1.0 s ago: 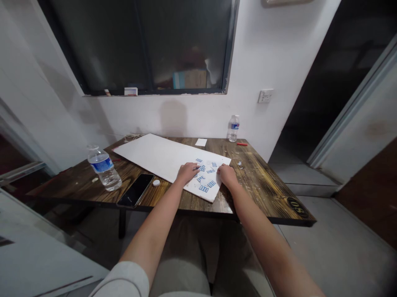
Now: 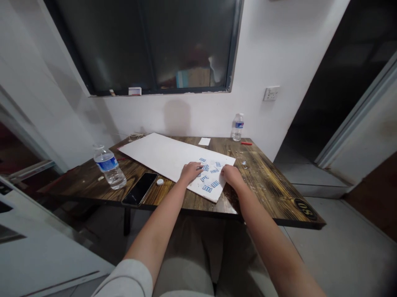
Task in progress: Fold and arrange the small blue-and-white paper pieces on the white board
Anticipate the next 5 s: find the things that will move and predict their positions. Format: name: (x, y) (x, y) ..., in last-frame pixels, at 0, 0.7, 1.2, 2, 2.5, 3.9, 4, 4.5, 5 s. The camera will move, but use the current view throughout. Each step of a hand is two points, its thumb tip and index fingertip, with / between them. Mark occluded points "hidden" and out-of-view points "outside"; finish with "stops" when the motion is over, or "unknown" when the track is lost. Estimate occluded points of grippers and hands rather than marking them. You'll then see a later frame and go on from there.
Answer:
right hand: (224, 173)/(222, 174) (225, 176)/(223, 177) (226, 177)/(222, 178) (218, 161)/(220, 166) (219, 161)/(221, 164) (222, 161)/(224, 164) (221, 161)/(224, 164) (220, 159)/(223, 161) (222, 159)/(224, 159)

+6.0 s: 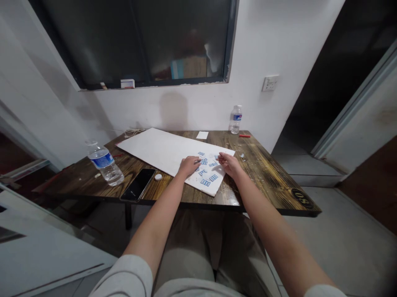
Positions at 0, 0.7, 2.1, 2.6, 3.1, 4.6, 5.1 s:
right hand: (218, 152)/(221, 153) (218, 153)/(221, 153) (220, 152)/(221, 153) (223, 150)/(227, 153) (236, 143)/(232, 153) (223, 154)/(223, 144) (225, 151)/(227, 151)

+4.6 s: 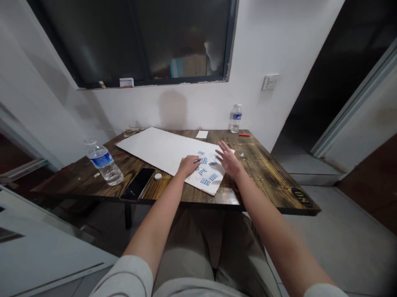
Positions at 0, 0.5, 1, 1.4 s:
right hand: (222, 153)/(223, 143) (224, 151)/(226, 150) (212, 161)/(216, 155) (210, 167)/(211, 162)

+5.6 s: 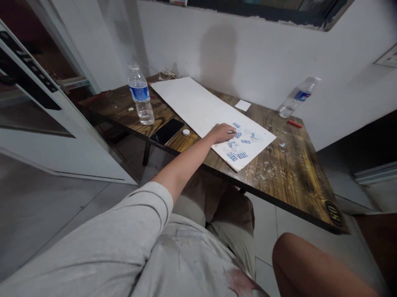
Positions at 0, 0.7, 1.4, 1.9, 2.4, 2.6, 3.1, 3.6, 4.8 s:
blue-and-white paper piece: (253, 136) (253, 136) (253, 136) (253, 136) (253, 136) (253, 136) (253, 136) (250, 126) (249, 124)
blue-and-white paper piece: (242, 155) (242, 155) (242, 155) (242, 155) (242, 155) (242, 155) (242, 155) hidden (250, 143)

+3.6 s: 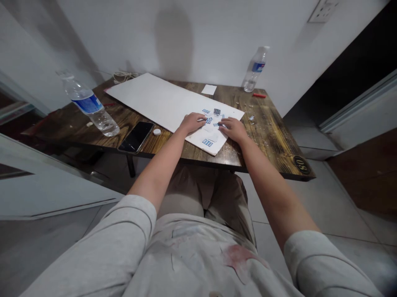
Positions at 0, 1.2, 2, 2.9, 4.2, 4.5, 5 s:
blue-and-white paper piece: hidden (221, 127) (214, 126) (210, 130) stops
right hand: (220, 126)/(218, 123) (219, 128)/(215, 125) (217, 127)/(212, 125) (212, 125)/(213, 118) (210, 122)/(211, 116) stops

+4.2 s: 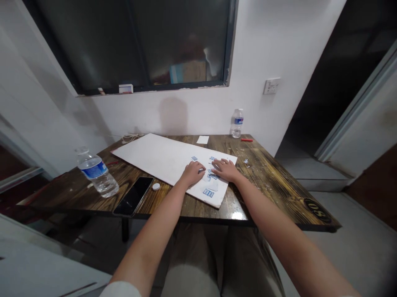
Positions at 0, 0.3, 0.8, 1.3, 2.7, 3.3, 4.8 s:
blue-and-white paper piece: (210, 172) (210, 172) (210, 172) (210, 172) (209, 174) (209, 176) (196, 173)
left hand: (204, 172)/(205, 170) (204, 172)/(205, 170) (205, 172)/(205, 170) (204, 172)/(205, 170) (204, 172)/(205, 170) (201, 171)/(203, 170) (192, 167)/(198, 166)

